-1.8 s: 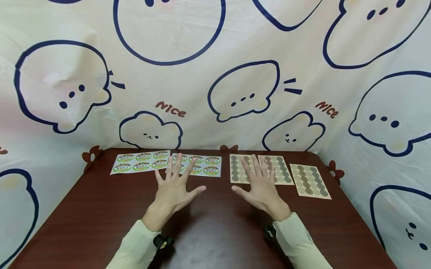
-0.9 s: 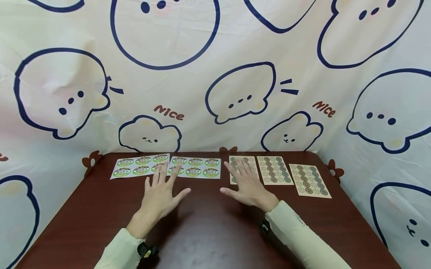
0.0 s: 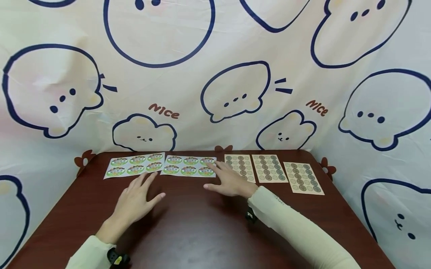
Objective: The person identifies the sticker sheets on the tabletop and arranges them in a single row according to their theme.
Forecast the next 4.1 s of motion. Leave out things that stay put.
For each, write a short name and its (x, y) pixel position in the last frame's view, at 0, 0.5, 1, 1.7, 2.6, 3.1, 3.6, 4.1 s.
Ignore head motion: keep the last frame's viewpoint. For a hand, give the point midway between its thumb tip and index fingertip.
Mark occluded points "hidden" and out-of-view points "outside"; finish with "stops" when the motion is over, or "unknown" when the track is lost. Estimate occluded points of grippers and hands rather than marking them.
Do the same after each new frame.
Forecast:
left hand: (157, 182) (146, 183) (138, 185) (126, 182) (115, 179) (110, 174) (108, 177) (103, 182)
right hand: (202, 173) (196, 175) (188, 176) (181, 177) (171, 179) (170, 180) (168, 180) (167, 183)

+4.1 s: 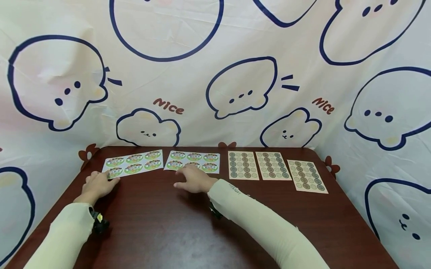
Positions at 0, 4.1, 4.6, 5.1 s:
white sticker sheet with six green round stickers: (133, 164) (127, 191) stops
right hand: (171, 179) (152, 190) stops

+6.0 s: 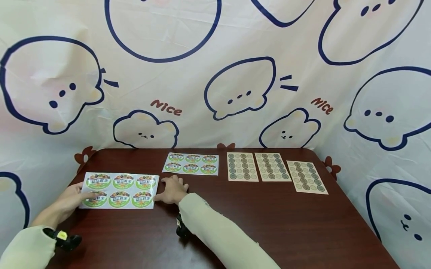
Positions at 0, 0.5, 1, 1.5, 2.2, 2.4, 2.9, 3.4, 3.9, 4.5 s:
white sticker sheet with six green round stickers: (121, 191) (123, 190) (122, 191) (122, 192) (125, 200) (126, 202) (126, 206) (129, 210) (131, 212) (126, 222)
left hand: (94, 187) (91, 186) (83, 187) (81, 187) (84, 191) (86, 192) (85, 197) (89, 202) (90, 204) (86, 212)
right hand: (152, 191) (153, 195) (151, 195) (152, 195) (155, 202) (156, 204) (158, 206) (162, 209) (165, 204) (158, 223)

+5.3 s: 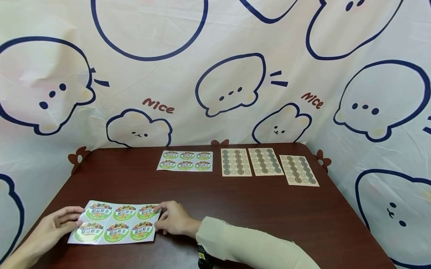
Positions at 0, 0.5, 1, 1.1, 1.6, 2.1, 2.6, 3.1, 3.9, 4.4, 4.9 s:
white sticker sheet with six green round stickers: (119, 223) (116, 224) (115, 223) (114, 222) (112, 224) stops
left hand: (81, 214) (78, 217) (77, 218) (77, 219) (74, 222) (74, 224) stops
right hand: (148, 220) (147, 221) (144, 219) (144, 219) (140, 220) (137, 221) stops

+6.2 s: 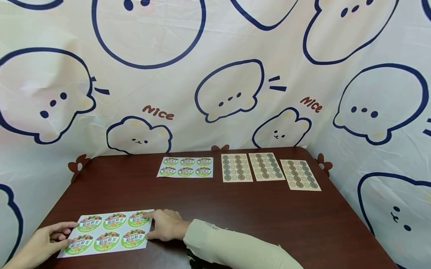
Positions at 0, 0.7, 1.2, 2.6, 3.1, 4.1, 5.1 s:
left hand: (69, 234) (80, 208) (120, 186) (163, 161) (160, 162) (160, 165) (160, 170)
right hand: (137, 226) (155, 209) (179, 192) (205, 168) (205, 165) (204, 165) (204, 169)

